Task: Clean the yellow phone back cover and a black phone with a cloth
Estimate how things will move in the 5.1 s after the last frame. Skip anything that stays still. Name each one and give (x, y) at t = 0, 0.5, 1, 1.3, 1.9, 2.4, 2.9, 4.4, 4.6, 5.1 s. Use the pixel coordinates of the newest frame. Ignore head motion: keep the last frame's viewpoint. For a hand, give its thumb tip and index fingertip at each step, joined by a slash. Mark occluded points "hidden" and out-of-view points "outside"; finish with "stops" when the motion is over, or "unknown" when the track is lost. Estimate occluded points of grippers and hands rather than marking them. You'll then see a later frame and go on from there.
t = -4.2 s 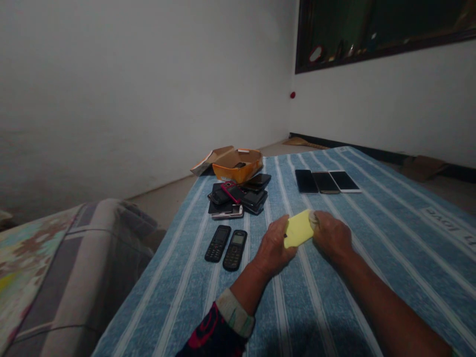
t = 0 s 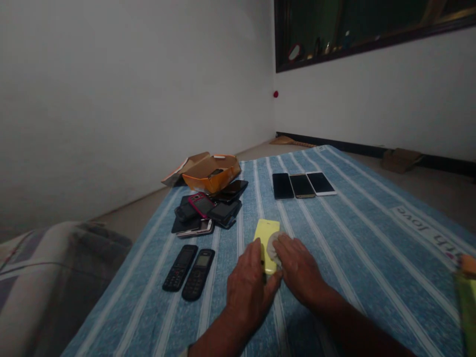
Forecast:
yellow-backed phone: (267, 245) (278, 254) (271, 255) (258, 252) (257, 254) (257, 252) (257, 250) (258, 254) stops
small grey-white cloth: (274, 247) (288, 238) (288, 239) (265, 260) (271, 264) (273, 265) (286, 240) (289, 267) stops
left hand: (273, 272)/(262, 242) (272, 268)/(281, 225) (266, 275)/(270, 236) (265, 264)/(254, 244) (261, 270)/(246, 241) (272, 269)/(268, 239) (268, 264)/(258, 232) (277, 275)/(260, 235) stops
right hand: (286, 257)/(271, 245) (297, 241)/(285, 231) (296, 242)/(281, 232) (273, 269)/(261, 266) (266, 286)/(261, 271) (284, 263)/(277, 268) (292, 240)/(281, 229) (277, 253)/(269, 247) (276, 257)/(269, 252) (278, 257)/(269, 250)

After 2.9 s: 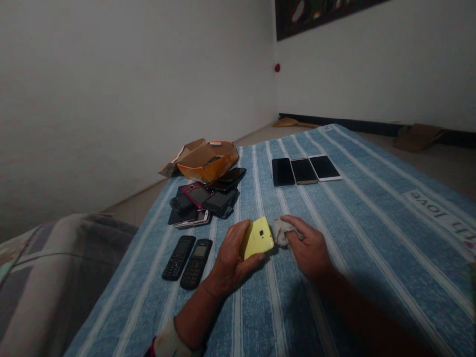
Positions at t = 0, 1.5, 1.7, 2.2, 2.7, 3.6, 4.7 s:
small grey-white cloth: (283, 231) (285, 260) (285, 260) (286, 261) stops
left hand: (263, 255)/(253, 223) (272, 268)/(254, 226) (274, 268)/(256, 227) (275, 269)/(257, 226) (282, 268)/(263, 227) stops
right hand: (290, 230)/(278, 219) (271, 246)/(264, 239) (270, 251)/(264, 244) (273, 250)/(264, 242) (273, 247)/(269, 240) stops

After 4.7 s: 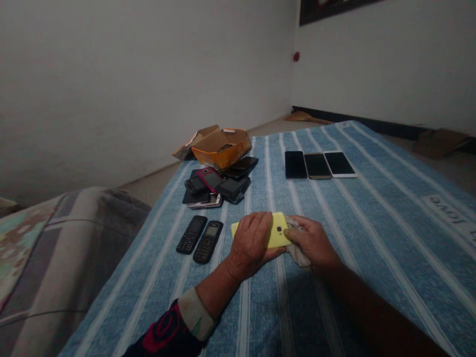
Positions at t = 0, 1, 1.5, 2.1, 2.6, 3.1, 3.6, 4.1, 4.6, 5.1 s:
small grey-white cloth: (297, 246) (298, 246) (298, 246) (303, 227) (286, 229) (282, 240) (277, 228) (278, 231) (248, 238) (248, 235)
left hand: (291, 254)/(275, 214) (292, 254)/(276, 214) (292, 252)/(276, 214) (289, 252)/(275, 212) (288, 249)/(273, 209) (280, 246)/(272, 208) (279, 246)/(271, 212) (251, 251)/(246, 220) (250, 250)/(245, 220) (250, 251)/(241, 216)
right hand: (284, 232)/(278, 224) (284, 233)/(279, 225) (285, 234)/(279, 225) (299, 219)/(297, 209) (294, 235)/(279, 220) (286, 244)/(276, 239) (278, 231)/(269, 222) (285, 240)/(275, 225) (251, 241)/(240, 229) (249, 237)/(242, 230)

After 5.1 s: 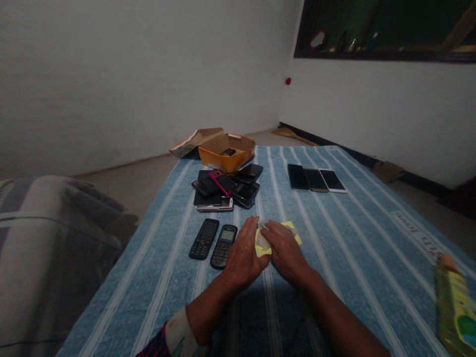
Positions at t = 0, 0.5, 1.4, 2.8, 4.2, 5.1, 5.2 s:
yellow-backed phone: (277, 238) (277, 238) (276, 239) (276, 240) (278, 235) (285, 225) (284, 224)
small grey-white cloth: (264, 238) (260, 243) (262, 243) (270, 246) (270, 243) (271, 226) (275, 224)
left hand: (265, 253)/(257, 219) (265, 251)/(259, 221) (264, 254)/(262, 224) (265, 255)/(262, 226) (264, 250)/(263, 221) (274, 238)/(266, 212) (275, 240)/(265, 212)
right hand: (265, 240)/(257, 234) (252, 242)/(243, 237) (266, 243)/(253, 230) (279, 252)/(267, 237) (277, 251)/(262, 238) (276, 233)/(266, 222) (280, 229)/(269, 219)

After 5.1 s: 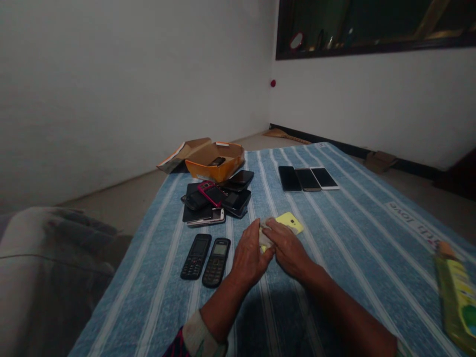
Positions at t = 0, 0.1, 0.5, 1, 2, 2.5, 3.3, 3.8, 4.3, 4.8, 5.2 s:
small grey-white cloth: (266, 234) (271, 231) (264, 234) (279, 220) (281, 213) (291, 213) (270, 222) (280, 211) (291, 217) (269, 228) (277, 214)
right hand: (272, 240)/(260, 230) (276, 235)/(264, 227) (265, 230)/(254, 231) (286, 223)/(274, 219) (287, 217)/(276, 211) (295, 217)/(285, 207) (278, 228)/(265, 215) (286, 216)/(277, 214) (297, 225)/(286, 211) (274, 228)/(264, 224) (282, 216)/(274, 216)

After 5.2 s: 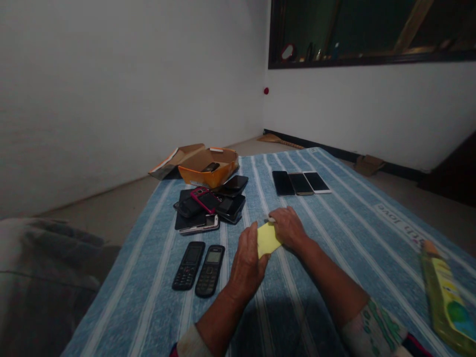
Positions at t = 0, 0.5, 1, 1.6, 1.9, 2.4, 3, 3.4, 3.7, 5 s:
yellow-backed phone: (273, 235) (271, 234) (271, 235) (272, 232) (270, 233) (272, 233) (272, 235) (281, 240) (283, 239) (274, 236)
small grey-white cloth: (271, 219) (283, 227) (286, 234) (269, 244) (273, 228) (265, 233) (271, 218) (266, 229) (281, 232) (270, 239)
left hand: (263, 253)/(256, 223) (264, 252)/(255, 223) (265, 253)/(256, 224) (265, 249)/(257, 223) (266, 251)/(256, 223) (266, 252)/(257, 223) (276, 260)/(266, 229) (286, 269)/(285, 247) (266, 253)/(264, 222) (267, 247)/(259, 221)
right hand: (277, 221)/(269, 221) (290, 232)/(284, 224) (297, 240)/(289, 231) (275, 251)/(270, 241) (278, 235)/(274, 229) (270, 237)/(261, 227) (280, 224)/(267, 214) (277, 232)/(259, 224) (290, 238)/(275, 228) (279, 242)/(268, 233)

